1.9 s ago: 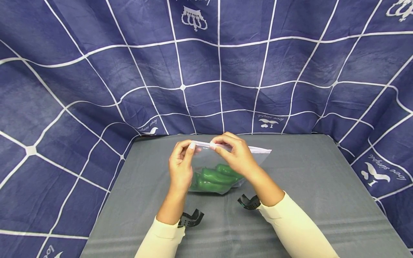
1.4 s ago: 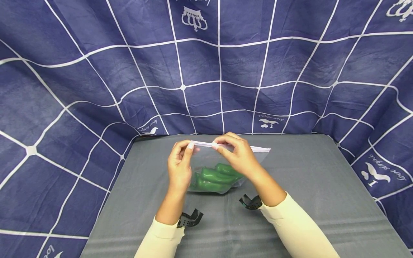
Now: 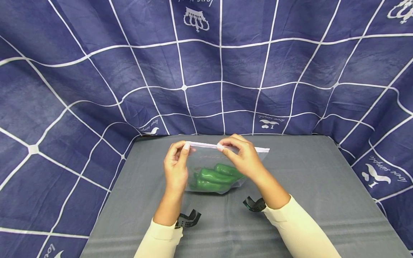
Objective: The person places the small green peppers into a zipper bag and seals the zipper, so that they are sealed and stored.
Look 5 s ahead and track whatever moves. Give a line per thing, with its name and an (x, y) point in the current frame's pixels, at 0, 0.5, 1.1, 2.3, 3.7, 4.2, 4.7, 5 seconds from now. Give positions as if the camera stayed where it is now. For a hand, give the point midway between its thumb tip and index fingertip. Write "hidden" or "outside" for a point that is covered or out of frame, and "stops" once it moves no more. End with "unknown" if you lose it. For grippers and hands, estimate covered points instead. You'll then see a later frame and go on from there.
left hand: (186, 144) (183, 144) (181, 145) (180, 145) (177, 145) stops
right hand: (216, 148) (217, 148) (220, 149) (224, 150) (232, 150) (235, 150) (237, 149) (238, 148)

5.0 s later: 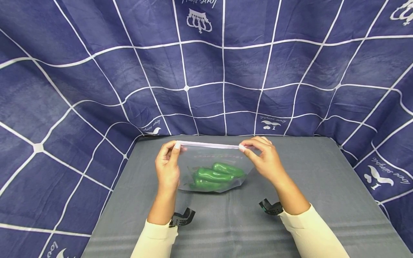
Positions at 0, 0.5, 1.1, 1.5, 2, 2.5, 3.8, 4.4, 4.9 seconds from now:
clear zipper bag of green peppers: (216, 167) (215, 166) (214, 166) (213, 166) (213, 166) (212, 167) (213, 159) (218, 148) (219, 137)
left hand: (176, 144) (175, 144) (173, 144) (172, 144) (171, 144) (170, 144) (169, 138) (176, 127) (179, 117)
right hand: (239, 148) (242, 148) (243, 148) (245, 148) (248, 147) (250, 147) (255, 139) (256, 127) (254, 123)

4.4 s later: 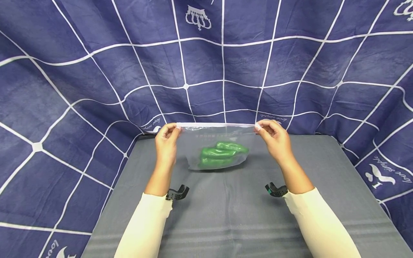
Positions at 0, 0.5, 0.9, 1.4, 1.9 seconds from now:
clear zipper bag of green peppers: (217, 147) (219, 136) (219, 143) (222, 152) (220, 160)
left hand: (176, 126) (178, 116) (179, 127) (180, 145) (179, 169)
right hand: (256, 126) (254, 122) (255, 135) (260, 154) (259, 177)

